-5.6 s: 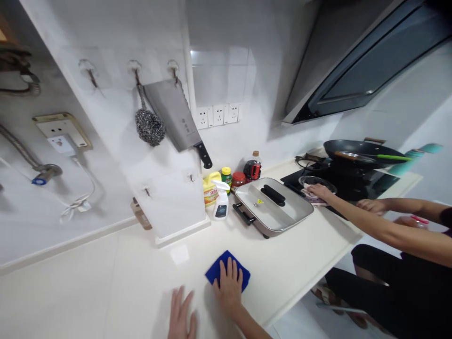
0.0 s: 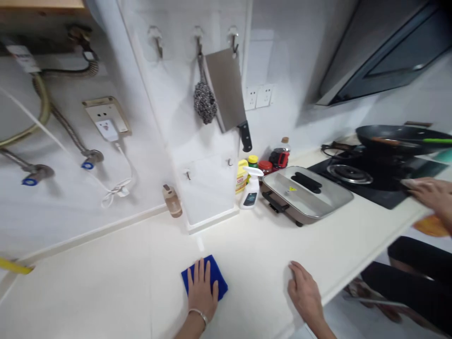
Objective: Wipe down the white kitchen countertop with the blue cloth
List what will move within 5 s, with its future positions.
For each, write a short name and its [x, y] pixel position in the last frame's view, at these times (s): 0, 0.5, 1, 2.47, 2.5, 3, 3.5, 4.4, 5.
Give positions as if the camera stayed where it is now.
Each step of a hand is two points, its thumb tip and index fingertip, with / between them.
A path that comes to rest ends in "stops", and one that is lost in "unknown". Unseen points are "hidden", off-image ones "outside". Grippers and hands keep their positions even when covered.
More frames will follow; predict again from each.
blue cloth: [205, 280] [253, 289] [250, 293] [269, 238] [267, 236] [256, 227] [256, 226] [315, 274] [243, 303]
left hand: [214, 282]/[210, 262] [257, 301]/[257, 277] [172, 295]/[164, 281] [175, 293]/[164, 278] [175, 293]/[164, 278] unknown
right hand: [294, 282]/[290, 267] [297, 282]/[292, 268] [250, 292]/[244, 273] [260, 237]/[259, 225] [258, 235]/[257, 223] [248, 226]/[247, 216] [248, 227]/[247, 216] [304, 272]/[298, 254] [235, 321]/[228, 293]

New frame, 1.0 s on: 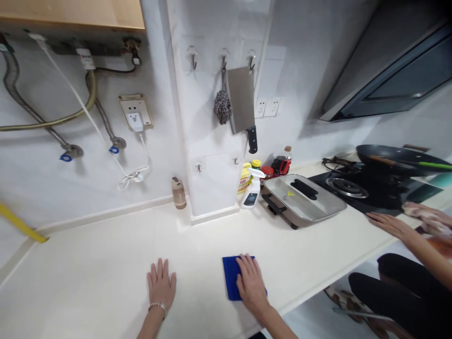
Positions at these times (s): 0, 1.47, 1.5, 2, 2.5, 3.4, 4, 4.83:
blue cloth: [242, 278] [264, 234] [262, 233] [253, 224] [253, 223] [303, 268] [236, 283] [217, 317]
right hand: [242, 277]/[239, 261] [256, 232]/[256, 222] [254, 231]/[254, 221] [246, 222]/[245, 213] [246, 222]/[246, 213] [294, 265]/[289, 250] [228, 299]/[223, 275] [272, 292]/[267, 285]

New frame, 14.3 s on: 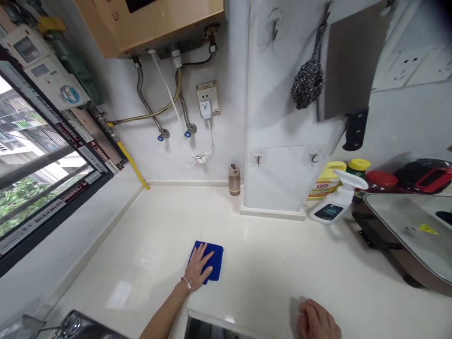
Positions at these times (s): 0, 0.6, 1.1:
left hand: [211, 268]/[213, 252] [209, 262]/[209, 255] [207, 252]/[207, 247]

